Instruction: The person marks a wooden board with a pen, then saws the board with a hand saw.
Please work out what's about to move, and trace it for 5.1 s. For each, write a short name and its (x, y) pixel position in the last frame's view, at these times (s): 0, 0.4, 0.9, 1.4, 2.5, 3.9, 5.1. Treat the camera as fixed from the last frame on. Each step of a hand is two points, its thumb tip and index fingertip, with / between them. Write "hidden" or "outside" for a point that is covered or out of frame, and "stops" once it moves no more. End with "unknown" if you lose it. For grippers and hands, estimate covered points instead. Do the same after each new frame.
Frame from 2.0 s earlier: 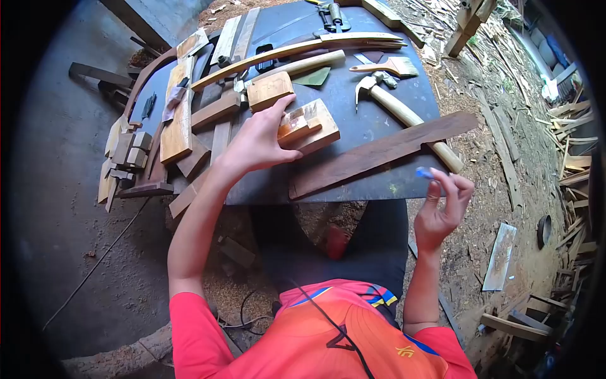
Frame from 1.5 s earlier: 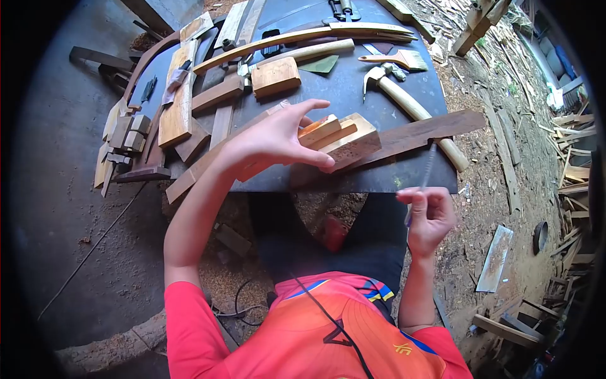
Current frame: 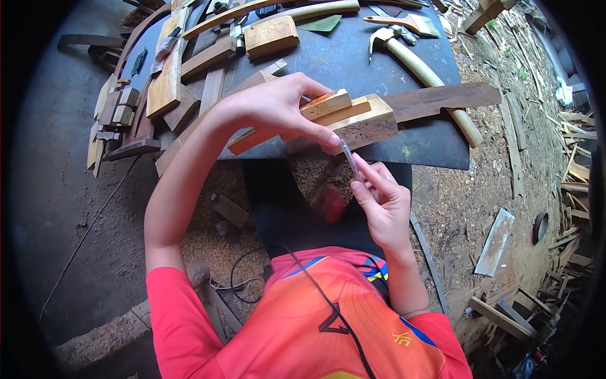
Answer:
clear and blue ballpoint pen: (353, 168) (358, 158) (355, 159) (355, 162) (357, 163) (356, 163) (393, 166)
stack of pale wood block and orange strips: (331, 120) (334, 119) (333, 119) (333, 119) (336, 117) (335, 117) (330, 52)
left hand: (337, 148)/(337, 118) (336, 145)/(340, 107) (335, 143)/(329, 118) (349, 135)/(331, 123) (343, 135)/(332, 122) (338, 139)/(330, 120) (331, 73)/(319, 45)
right hand: (351, 185)/(352, 156) (358, 173)/(357, 153) (353, 172)/(353, 154) (351, 174)/(351, 156) (352, 171)/(355, 153) (354, 172)/(355, 152) (390, 172)/(393, 159)

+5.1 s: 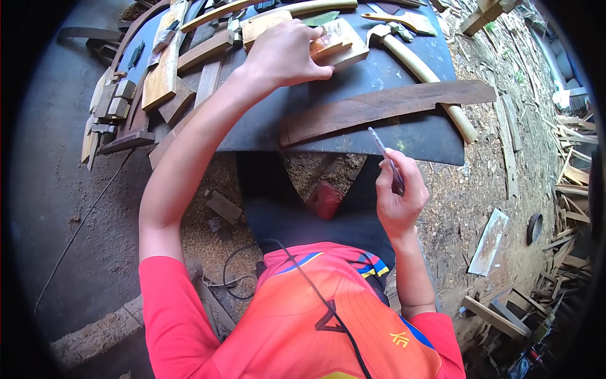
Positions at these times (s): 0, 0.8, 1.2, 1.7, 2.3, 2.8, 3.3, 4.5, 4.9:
clear and blue ballpoint pen: (387, 158) (372, 170) (343, 178) (345, 184) (346, 188) stops
long dark brown notched board: (388, 104) (381, 113) (366, 136) (364, 143) (365, 146) (364, 146) (362, 146) (366, 147) (369, 148)
stack of pale wood block and orange strips: (327, 45) (314, 66) stops
left hand: (327, 66)/(316, 38) (326, 167)/(311, 138) (329, 184)/(325, 163) (319, 161)/(334, 176) (324, 164)/(341, 190) (325, 165)/(341, 187) (324, 163)/(341, 185) (333, 188)/(343, 189) (336, 185)/(335, 195)
right hand: (384, 164)/(388, 151) (371, 178)/(373, 163) (347, 186)/(344, 172) (351, 195)/(347, 179) stops

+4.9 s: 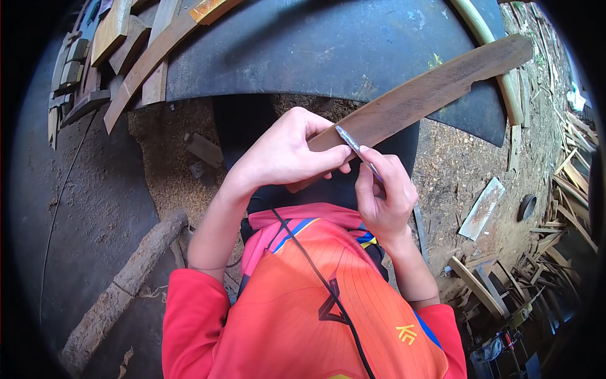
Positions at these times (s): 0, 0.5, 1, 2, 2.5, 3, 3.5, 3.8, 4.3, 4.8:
clear and blue ballpoint pen: (360, 153) (403, 174) (399, 197) (394, 196) (394, 196) (393, 197) (421, 199) (444, 172) (431, 102) (430, 93)
long dark brown notched board: (407, 104) (407, 104) (404, 106) (402, 107) (400, 108) (400, 108) (405, 114) (407, 60) (425, 30) (400, 36)
right hand: (367, 166)/(366, 145) (421, 204)/(396, 179) (396, 210)/(395, 157) (371, 171)/(374, 165) (374, 170)/(373, 164) (375, 169)/(373, 164) (408, 177)/(412, 162) (429, 137)/(434, 113) (408, 80)/(413, 41) (409, 69)/(412, 35)

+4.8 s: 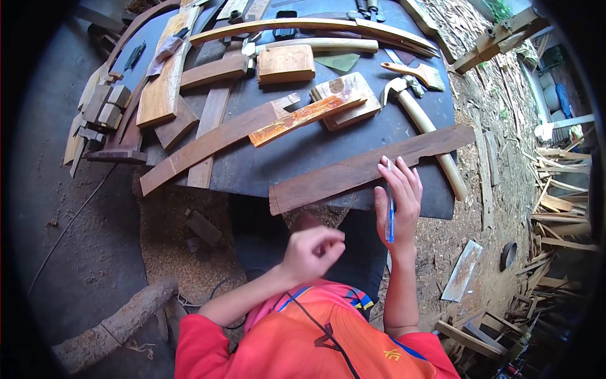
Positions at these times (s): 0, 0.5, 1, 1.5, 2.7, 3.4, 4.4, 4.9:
clear and blue ballpoint pen: (390, 201) (404, 202) (419, 204) (427, 194) (436, 216) (418, 220) (416, 217) (379, 204)
long dark brown notched board: (374, 166) (368, 167) (360, 170) (359, 171) (365, 189) (356, 199) (355, 191) (356, 189)
left hand: (338, 241)/(335, 241) (310, 184)/(327, 202) (304, 191)/(325, 207) (301, 200)/(331, 213) (316, 194)/(331, 211) (299, 203)/(315, 229) (302, 198)/(320, 221) (305, 190)/(325, 202)

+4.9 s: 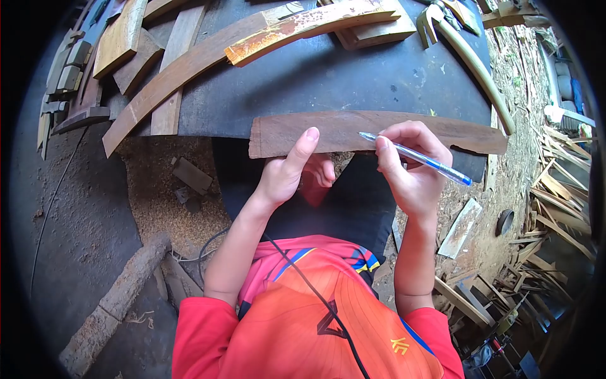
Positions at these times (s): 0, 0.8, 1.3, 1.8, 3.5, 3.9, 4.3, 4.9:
clear and blue ballpoint pen: (415, 156) (400, 150) (396, 148) (396, 148) (395, 148) (395, 148) (396, 150) (399, 153)
long dark brown notched board: (379, 131) (373, 141) stops
right hand: (380, 137)/(383, 135) (364, 127)/(374, 128) (361, 125)/(372, 126) (360, 125)/(371, 124) (360, 125)/(371, 124) (360, 125)/(370, 124) (364, 124)/(371, 122) (365, 128)/(374, 128)

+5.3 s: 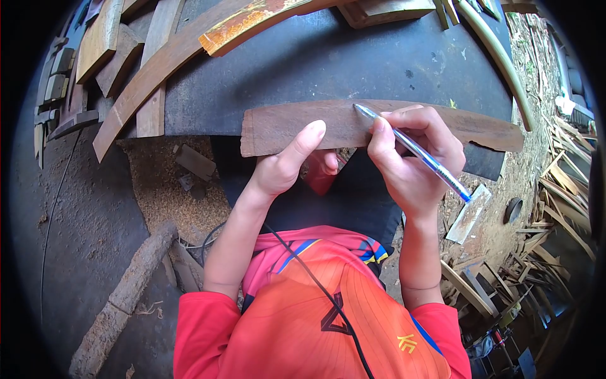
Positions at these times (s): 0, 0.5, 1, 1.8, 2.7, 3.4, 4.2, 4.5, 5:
clear and blue ballpoint pen: (413, 150) (412, 148) (412, 149) (426, 151) (427, 152) (426, 178) (425, 164) (426, 151) (413, 146)
long dark brown notched board: (381, 124) (381, 125) (384, 125) (395, 121) stops
stack of pale wood block and orange strips: (362, 6) (362, 6) (362, 6) outside (294, 13) (250, 41) (264, 57) stops
left hand: (318, 123)/(338, 132) (317, 124)/(339, 134) (316, 123)/(340, 134) (365, 13)/outside (282, 40)/(278, 10) (218, 78)/(232, 33) (195, 79)/(214, 17) stops
right hand: (377, 119)/(385, 118) (376, 116)/(383, 115) (373, 117)/(384, 118) (398, 125)/(408, 128) (392, 127)/(397, 132) (387, 159)/(399, 163) (389, 138)/(399, 145) (384, 124)/(398, 131) (372, 118)/(385, 121)

